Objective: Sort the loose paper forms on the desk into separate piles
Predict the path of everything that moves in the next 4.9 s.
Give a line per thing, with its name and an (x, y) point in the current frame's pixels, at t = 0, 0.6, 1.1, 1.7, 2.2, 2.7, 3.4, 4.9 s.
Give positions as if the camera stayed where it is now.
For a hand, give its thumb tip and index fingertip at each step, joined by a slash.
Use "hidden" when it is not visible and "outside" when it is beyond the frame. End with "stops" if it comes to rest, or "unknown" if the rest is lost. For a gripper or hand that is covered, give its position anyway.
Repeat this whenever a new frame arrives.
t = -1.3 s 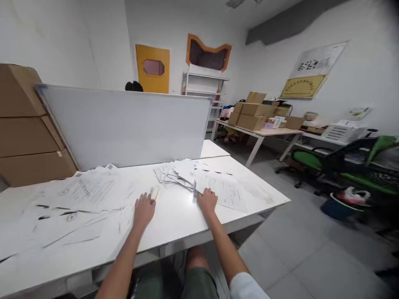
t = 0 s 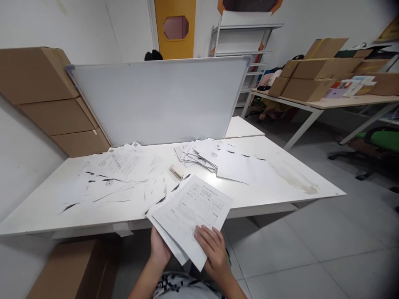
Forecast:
white printed table forms: (190, 218) (191, 224) (189, 227) (190, 228) (190, 229) (189, 237) (189, 239) (195, 224)
turquoise form with white backing sheet: hidden hidden hidden (200, 190) (192, 192) (189, 200) (192, 202) (235, 168)
left hand: (159, 219)/(169, 213) (166, 218)/(170, 215) (166, 226)/(168, 227) (164, 225)/(167, 230) (160, 227)/(162, 229) (161, 233)/(164, 232) (159, 234)/(162, 234) (165, 224)/(166, 227)
right hand: (207, 248)/(194, 234) (193, 280)/(192, 241) (230, 224)/(227, 223) (229, 233)/(228, 223) (229, 229)/(225, 227) (214, 199)/(212, 193) (212, 191)/(212, 195) (228, 227)/(224, 224)

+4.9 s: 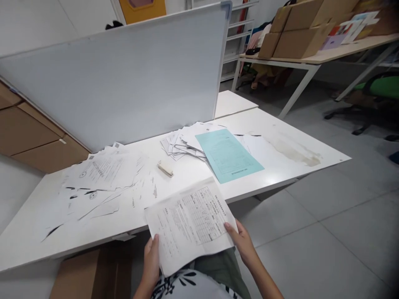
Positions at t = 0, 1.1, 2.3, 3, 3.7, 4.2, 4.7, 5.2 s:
white printed table forms: (190, 224) (193, 236) (180, 196) (184, 193) stops
left hand: (158, 232)/(162, 231) (162, 241)/(166, 240) unknown
right hand: (225, 223)/(222, 218) (237, 230)/(230, 224) (210, 177)/(208, 179) (211, 176)/(207, 176) stops

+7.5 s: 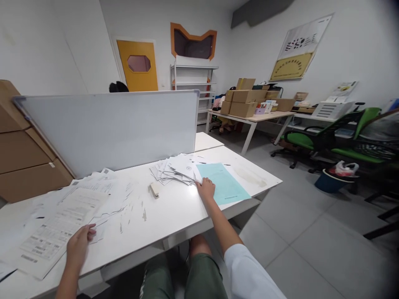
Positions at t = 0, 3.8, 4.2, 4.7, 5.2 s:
white printed table forms: (59, 231) (70, 227) stops
turquoise form with white backing sheet: (223, 184) (183, 231) (188, 236) (196, 241) (194, 240)
right hand: (198, 182)/(203, 179) (185, 259)/(185, 247) (188, 265)/(190, 248) (195, 264)/(196, 246) (196, 261)/(195, 246)

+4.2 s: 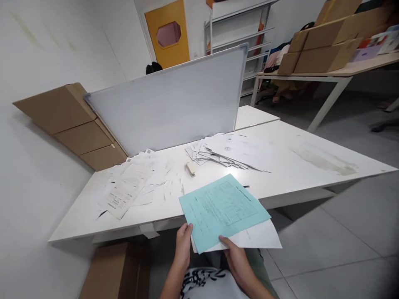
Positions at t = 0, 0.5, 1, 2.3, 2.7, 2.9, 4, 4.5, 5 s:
turquoise form with white backing sheet: (223, 211) (233, 216) (230, 215) (216, 187) (216, 186) (217, 186) (151, 191) (128, 193) (159, 171)
left hand: (194, 223)/(196, 226) (195, 220)/(193, 230) (197, 223)/(195, 228) (192, 182)/(193, 171) stops
right hand: (222, 234)/(224, 221) (229, 235)/(230, 220) (230, 232)/(230, 220) (211, 200)/(213, 193) (211, 201)/(213, 197) (212, 202)/(214, 198) unknown

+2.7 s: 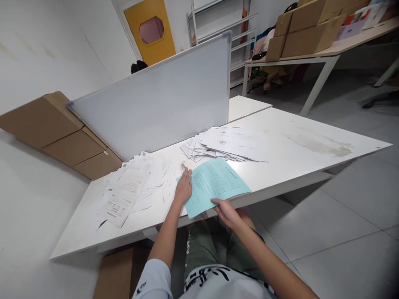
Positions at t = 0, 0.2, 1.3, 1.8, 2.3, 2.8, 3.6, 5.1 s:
turquoise form with white backing sheet: (213, 185) (213, 181) (136, 196) (109, 201) (155, 179) stops
white forms with round stamp and QR code: (239, 145) (239, 145) (239, 145) (239, 145) (236, 144) (251, 145) (245, 142) (228, 179)

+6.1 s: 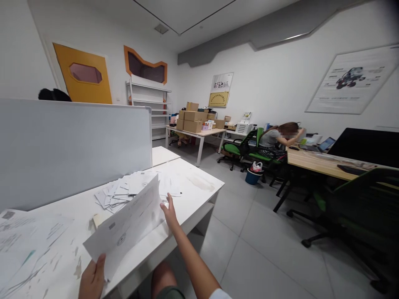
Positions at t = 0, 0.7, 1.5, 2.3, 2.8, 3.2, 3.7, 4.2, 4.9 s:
white forms with round stamp and QR code: (127, 226) (119, 229) (129, 254) (127, 250) (123, 237) (120, 227) (126, 229) (126, 228) (148, 245)
right hand: (162, 205)/(167, 194) (159, 209)/(158, 201) (160, 216)/(162, 212) unknown

